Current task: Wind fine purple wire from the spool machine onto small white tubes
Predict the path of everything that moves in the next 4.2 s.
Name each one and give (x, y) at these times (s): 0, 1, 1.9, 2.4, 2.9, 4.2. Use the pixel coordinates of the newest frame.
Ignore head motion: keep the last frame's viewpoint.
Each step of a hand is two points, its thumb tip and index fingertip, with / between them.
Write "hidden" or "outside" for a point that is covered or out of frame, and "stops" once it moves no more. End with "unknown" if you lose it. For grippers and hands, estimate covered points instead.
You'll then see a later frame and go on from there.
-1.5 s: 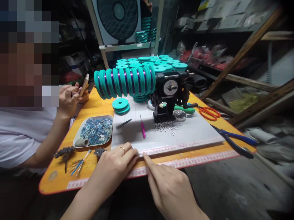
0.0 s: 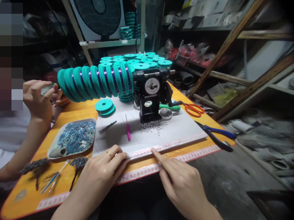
small blue-grey tube piece with thin tail: (132, 159) (127, 160) (127, 159) (126, 165) outside outside
left hand: (125, 160)/(126, 159) (120, 161)/(122, 162) (119, 162)/(122, 161) (115, 169)/(119, 167) outside outside
right hand: (163, 166)/(153, 149) (163, 165)/(154, 149) (163, 166)/(153, 149) (160, 180)/(154, 163) outside outside

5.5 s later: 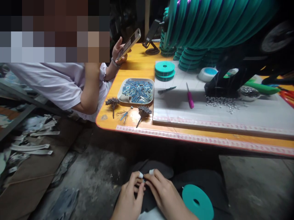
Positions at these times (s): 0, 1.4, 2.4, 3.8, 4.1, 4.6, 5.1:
small blue-grey tube piece with thin tail: (145, 179) (150, 181) (152, 185) (152, 186) (155, 185) (159, 185) (162, 186)
left hand: (143, 183)/(142, 175) (149, 182)/(151, 187) (153, 184)/(149, 191) (144, 187)/(144, 197) (145, 188)/(146, 196) (148, 190)/(150, 197) (153, 190)/(154, 192)
right hand: (150, 183)/(143, 179) (156, 187)/(149, 188) (158, 187)/(149, 181) (150, 189)/(147, 187) (152, 184)/(153, 193) (155, 187)/(155, 193) (163, 189)/(162, 195)

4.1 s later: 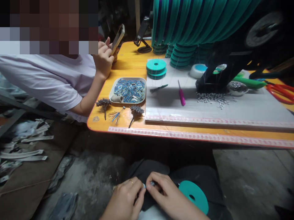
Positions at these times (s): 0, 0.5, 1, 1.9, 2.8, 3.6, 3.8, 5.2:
small blue-grey tube piece with thin tail: (151, 184) (154, 184) (157, 185) (163, 182) (167, 187) (168, 180) hidden (216, 124)
left hand: (140, 188)/(142, 196) (144, 190)/(146, 196) (149, 189)/(150, 191) (164, 196)/(160, 194) (165, 191)/(159, 194) (163, 190)/(160, 195) unknown
right hand: (147, 183)/(149, 192) (150, 187)/(151, 192) (157, 188)/(156, 194) (168, 194)/(167, 201) (170, 190)/(166, 195) (182, 180)/(175, 184) (214, 176)/(200, 180) unknown

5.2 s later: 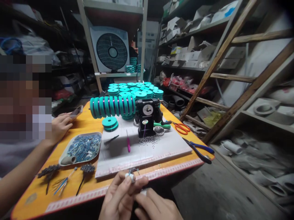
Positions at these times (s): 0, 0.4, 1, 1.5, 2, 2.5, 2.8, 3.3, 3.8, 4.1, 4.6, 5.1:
small blue-grey tube piece with thin tail: (133, 170) (126, 179) (132, 171) (126, 171) (119, 158) (121, 161) (125, 161) (126, 163) (129, 161) (129, 161) (129, 160) (137, 172)
fine purple wire: (144, 134) (141, 139) (137, 146) (132, 143) (123, 149) (125, 145) (129, 143) (136, 135) (141, 130) (142, 129) (143, 128) hidden
left hand: (136, 177)/(128, 177) (126, 187)/(123, 189) (133, 171)/(129, 178) (124, 164)/(119, 174) (119, 154)/(110, 165) (120, 157)/(112, 170) (121, 158)/(115, 168) (123, 161)/(119, 170) (126, 157)/(120, 167) (124, 158)/(121, 166) (120, 157)/(123, 162) (135, 164)/(131, 175)

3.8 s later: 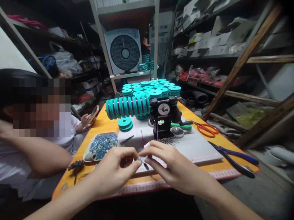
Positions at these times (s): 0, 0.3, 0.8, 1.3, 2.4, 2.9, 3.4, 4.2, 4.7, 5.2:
small blue-grey tube piece with thin tail: (146, 165) (146, 165) (145, 164) (155, 179) (158, 170) (166, 167) (168, 165) (170, 170) (171, 174) (174, 183)
fine purple wire: (158, 132) (158, 132) (159, 130) hidden (161, 142) (164, 143) (169, 141) (162, 136) (163, 139) (163, 142)
left hand: (142, 161)/(137, 171) (140, 162)/(138, 170) (136, 160)/(139, 166) (152, 169)/(148, 180) (167, 177)/(164, 184) (174, 172)/(169, 173) (180, 177)/(180, 186) (167, 177)/(175, 182) (165, 170)/(165, 177) (173, 171)/(166, 183)
right hand: (147, 161)/(140, 160) (149, 158)/(144, 161) (142, 151)/(141, 155) (163, 186)/(158, 192) (164, 169)/(165, 182) (185, 194)/(174, 193) (209, 202)/(193, 193) (176, 174)/(171, 190) (157, 160)/(162, 172) (179, 172)/(178, 177)

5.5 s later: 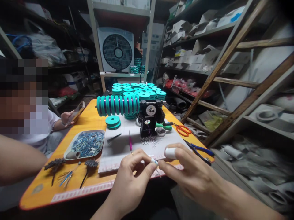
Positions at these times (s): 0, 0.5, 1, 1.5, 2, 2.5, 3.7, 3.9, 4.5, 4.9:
small blue-grey tube piece with thin tail: (157, 167) (159, 164) (145, 143) (147, 144) hidden hidden (156, 161) (156, 161) (171, 167) (174, 181)
fine purple wire: (151, 137) hidden hidden hidden hidden hidden (155, 137) (153, 137) (159, 140) (160, 142)
left hand: (157, 162)/(153, 174) (146, 155)/(149, 161) (144, 147)/(145, 154) (144, 150)/(147, 158) (146, 150)/(150, 155) (146, 151)/(149, 156) (162, 165)/(161, 172) (162, 166)/(160, 175) (173, 172)/(170, 176) (170, 169)/(166, 182)
right hand: (172, 165)/(162, 171) (155, 150)/(150, 158) (149, 142)/(149, 150) (147, 139)/(149, 145) (147, 139)/(149, 144) (147, 139)/(152, 146) (170, 152)/(164, 155) (165, 177)/(164, 177) (189, 182)/(178, 176) (187, 187)/(180, 187)

